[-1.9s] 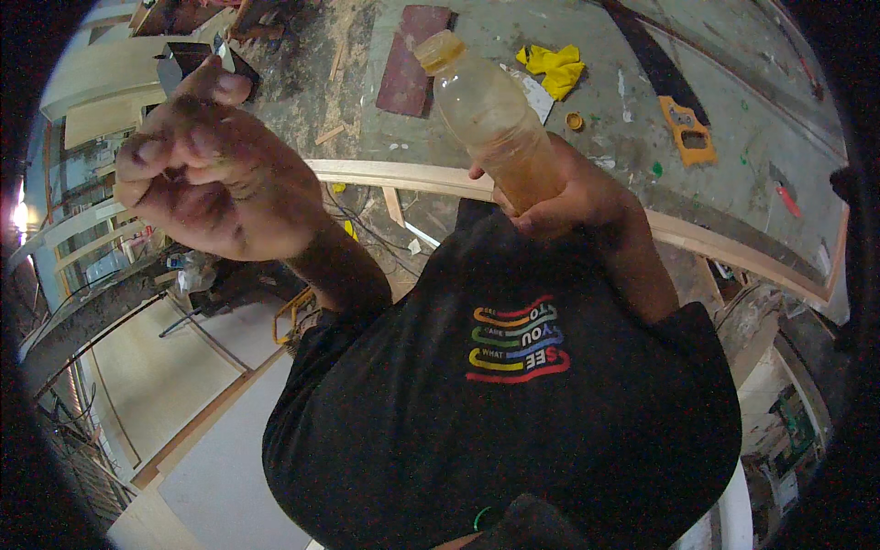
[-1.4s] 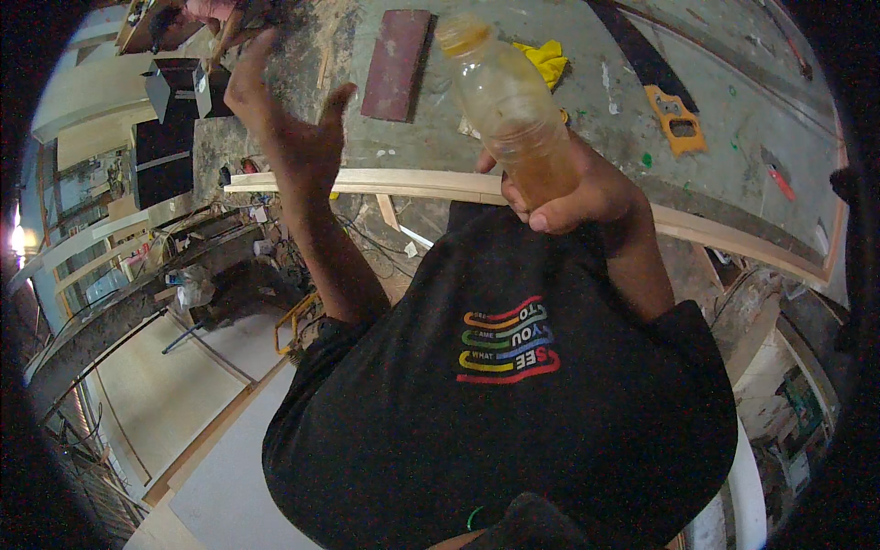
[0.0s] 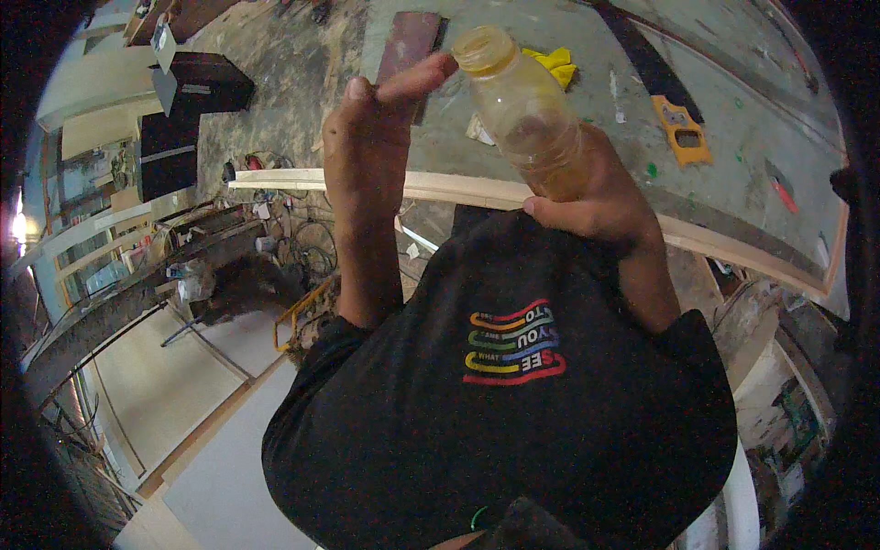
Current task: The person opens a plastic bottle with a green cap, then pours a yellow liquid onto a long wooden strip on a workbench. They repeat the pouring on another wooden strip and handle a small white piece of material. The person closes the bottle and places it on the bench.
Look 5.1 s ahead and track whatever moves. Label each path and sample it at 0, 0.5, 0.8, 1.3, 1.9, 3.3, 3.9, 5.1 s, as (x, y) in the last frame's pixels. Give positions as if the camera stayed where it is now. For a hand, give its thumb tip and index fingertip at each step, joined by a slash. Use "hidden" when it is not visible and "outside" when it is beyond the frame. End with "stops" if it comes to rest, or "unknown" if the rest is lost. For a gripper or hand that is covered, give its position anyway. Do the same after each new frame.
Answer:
clear plastic bottle of yellow liquid without cap: (525, 117) (496, 139) (440, 178) (455, 165) (473, 153) (330, 93) (256, 123) (248, 127)
left hand: (373, 90)/(425, 72) (485, 218)/(467, 47) (474, 175)/(454, 106) (500, 177)/(478, 105) (519, 179)/(507, 116) (382, 233)/(382, 233) (369, 223)/(374, 224) (369, 235)/(374, 240)
right hand: (536, 211)/(516, 138) (500, 211)/(496, 135) (477, 246)/(477, 176) (559, 137)/(571, 123) (572, 131)/(575, 96) (323, 77)/(331, 68) (246, 123)/(256, 91) (239, 135)/(249, 98)

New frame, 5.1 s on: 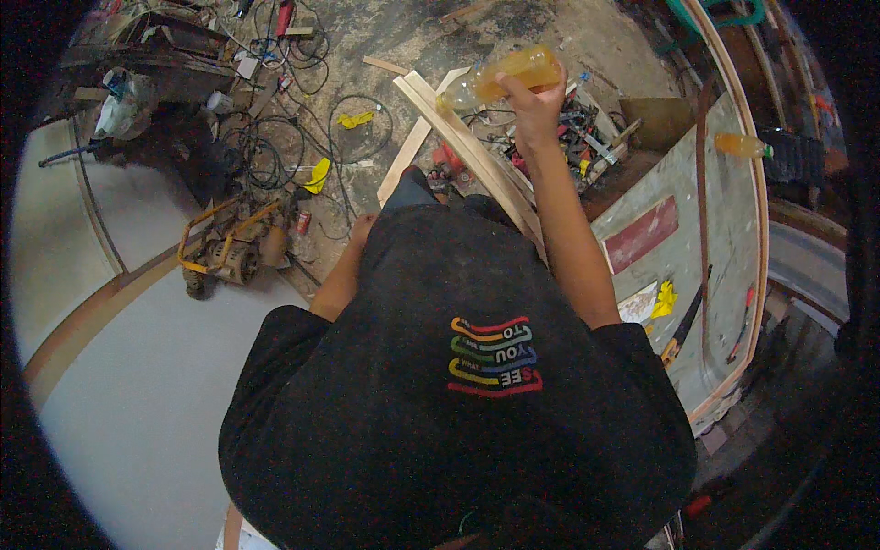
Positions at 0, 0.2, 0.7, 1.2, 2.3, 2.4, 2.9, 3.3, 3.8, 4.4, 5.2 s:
clear plastic bottle of yellow liquid without cap: (505, 77) (502, 77) (496, 74) (494, 75) (529, 135) (530, 138) (562, 186) (592, 240) (622, 296) (642, 354) (653, 393)
left hand: (382, 213)/(379, 218) (386, 203)/(382, 207) (383, 201)/(380, 206) (384, 201)/(382, 207) (382, 231)/(377, 235) (383, 232)/(378, 235) (395, 249)/(393, 248) (418, 277)/(415, 276) (444, 317)/(442, 315) (470, 372)/(467, 369) (516, 403)/(511, 399)
right hand: (497, 76)/(539, 54) (494, 74)/(538, 50) (491, 70)/(533, 49) (488, 71)/(532, 51) (529, 133)/(573, 120) (532, 137)/(575, 124) (565, 189)/(602, 173) (594, 243)/(623, 224) (623, 301)/(645, 282) (642, 357)/(662, 344) (657, 397)/(668, 385)

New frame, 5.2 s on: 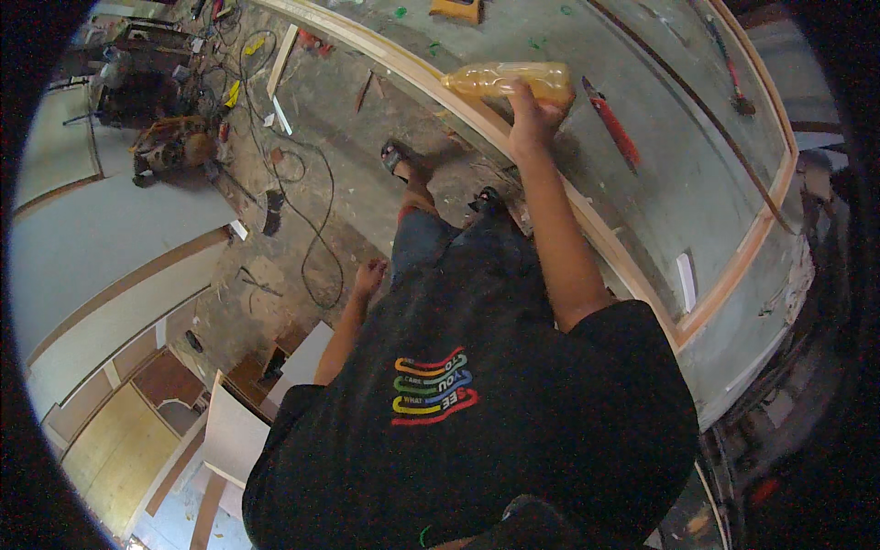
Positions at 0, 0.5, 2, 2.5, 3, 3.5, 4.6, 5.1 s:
clear plastic bottle of yellow liquid without cap: (509, 81) (537, 87) (568, 148) (591, 187) (610, 197) (623, 191) (574, 60) (570, 62)
left hand: (384, 260)/(384, 260) (397, 240)/(395, 238) (403, 249)/(400, 251) (403, 222)/(402, 222) (405, 217)/(404, 217) (400, 219)/(399, 217) (393, 232)/(392, 237) (345, 207)/(347, 211)
right hand: (512, 74)/(553, 70) (566, 77)/(569, 77) (611, 151)/(597, 146) (629, 194)/(611, 183) (640, 209)/(619, 191) (649, 200)/(618, 180) (577, 63)/(557, 58) (445, 35)/(449, 34)

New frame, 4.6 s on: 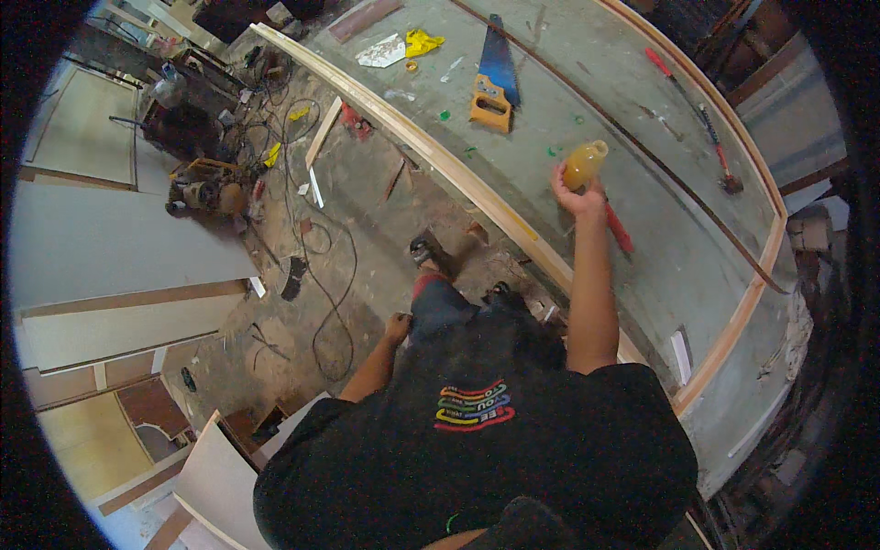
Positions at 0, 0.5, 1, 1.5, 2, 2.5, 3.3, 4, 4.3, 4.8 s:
stained white flat piece: (382, 51) (382, 51) (382, 51) (385, 58) (381, 63) (374, 52) (356, 11) (349, 7) outside (342, 12)
left hand: (412, 314)/(410, 319) (370, 285)/(371, 289) (332, 267)/(337, 275) (288, 194)/(293, 198) (295, 154)/(297, 159) (260, 129)/(260, 135) (273, 130)/(275, 138) (264, 20)/(266, 15) (327, 17)/(344, 1) (354, 49)/(367, 40)
right hand: (587, 167)/(570, 163) (483, 143)/(486, 142) (391, 69)/(420, 44) (398, 80)/(427, 52) (393, 78)/(431, 58) (394, 63)/(413, 48) (375, 17)/(392, 13) (364, 15)/(388, 16) outside (334, 11)/(355, 14)

